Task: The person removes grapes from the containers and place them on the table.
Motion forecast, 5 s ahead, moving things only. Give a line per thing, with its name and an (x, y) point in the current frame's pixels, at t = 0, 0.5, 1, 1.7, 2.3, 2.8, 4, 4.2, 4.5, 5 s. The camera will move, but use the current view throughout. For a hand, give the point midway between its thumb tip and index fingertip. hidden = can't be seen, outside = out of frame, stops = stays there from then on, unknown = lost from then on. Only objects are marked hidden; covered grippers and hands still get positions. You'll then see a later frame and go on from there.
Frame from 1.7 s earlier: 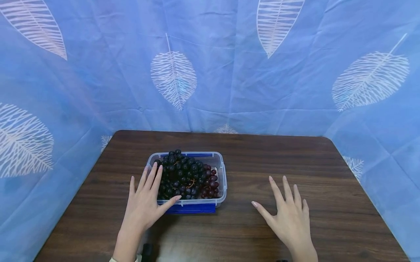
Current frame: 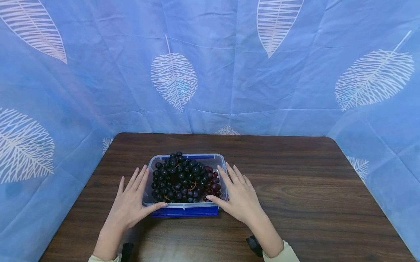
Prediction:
bunch of black grapes: (182, 170) (182, 170) (182, 170) (182, 170) (182, 170) (179, 170) (171, 165) (170, 163) (168, 162) (168, 157)
right hand: (218, 181) (210, 176) (194, 168) (183, 168) (188, 171) (187, 171) (177, 159) (176, 157) (173, 157) (175, 148)

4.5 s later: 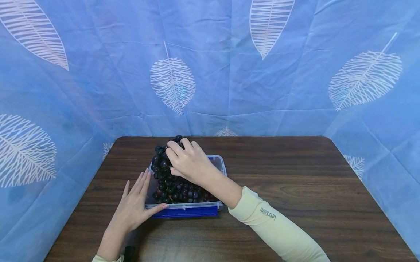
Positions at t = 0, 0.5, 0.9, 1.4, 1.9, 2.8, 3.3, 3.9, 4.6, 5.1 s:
bunch of black grapes: (167, 162) (167, 156) (168, 151) (172, 143) (180, 137) (209, 128) (226, 127) (234, 133) (237, 144) (237, 148)
right hand: (173, 158) (174, 149) (175, 144) (178, 134) (187, 127) (217, 116) (236, 114) (245, 121) (246, 134) (248, 139)

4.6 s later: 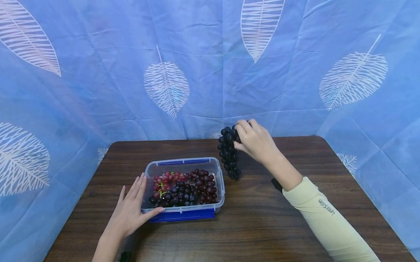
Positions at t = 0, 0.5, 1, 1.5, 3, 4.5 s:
bunch of black grapes: (231, 146) (232, 150) (237, 151) (241, 152) (254, 161) (254, 161)
right hand: (240, 135) (243, 141) (249, 142) (258, 147) (264, 170) (237, 173)

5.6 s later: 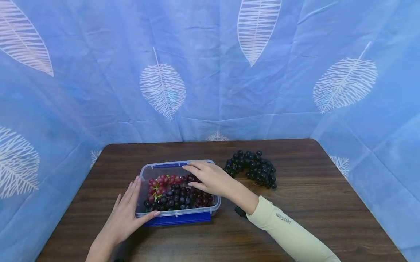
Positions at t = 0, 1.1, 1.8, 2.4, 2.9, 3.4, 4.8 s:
bunch of light red grapes with green stem: (165, 183) (165, 183) (165, 183) (161, 184) (162, 185) (162, 184) (162, 170)
right hand: (191, 176) (166, 169) (162, 179) (165, 183) (166, 186) (167, 184) (166, 165)

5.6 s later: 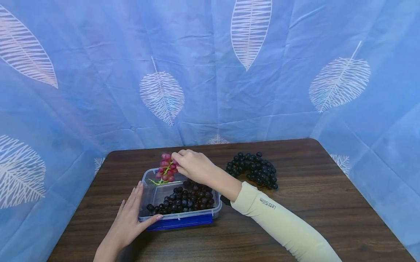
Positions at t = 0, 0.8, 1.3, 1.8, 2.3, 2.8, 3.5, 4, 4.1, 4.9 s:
bunch of light red grapes with green stem: (172, 167) (208, 161) (231, 161) (255, 161) (279, 157) (296, 163) (306, 165) (305, 163) stops
right hand: (179, 165) (217, 161) (240, 159) (264, 162) (288, 160) (305, 168) (316, 170) (314, 167) stops

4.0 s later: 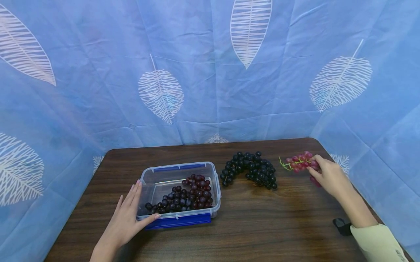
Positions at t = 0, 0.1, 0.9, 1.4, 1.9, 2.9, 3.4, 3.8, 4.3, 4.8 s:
right hand: (314, 167) (314, 167) (312, 165) (314, 169) (313, 170) (323, 181) (315, 186) (294, 182) (268, 177) (241, 175)

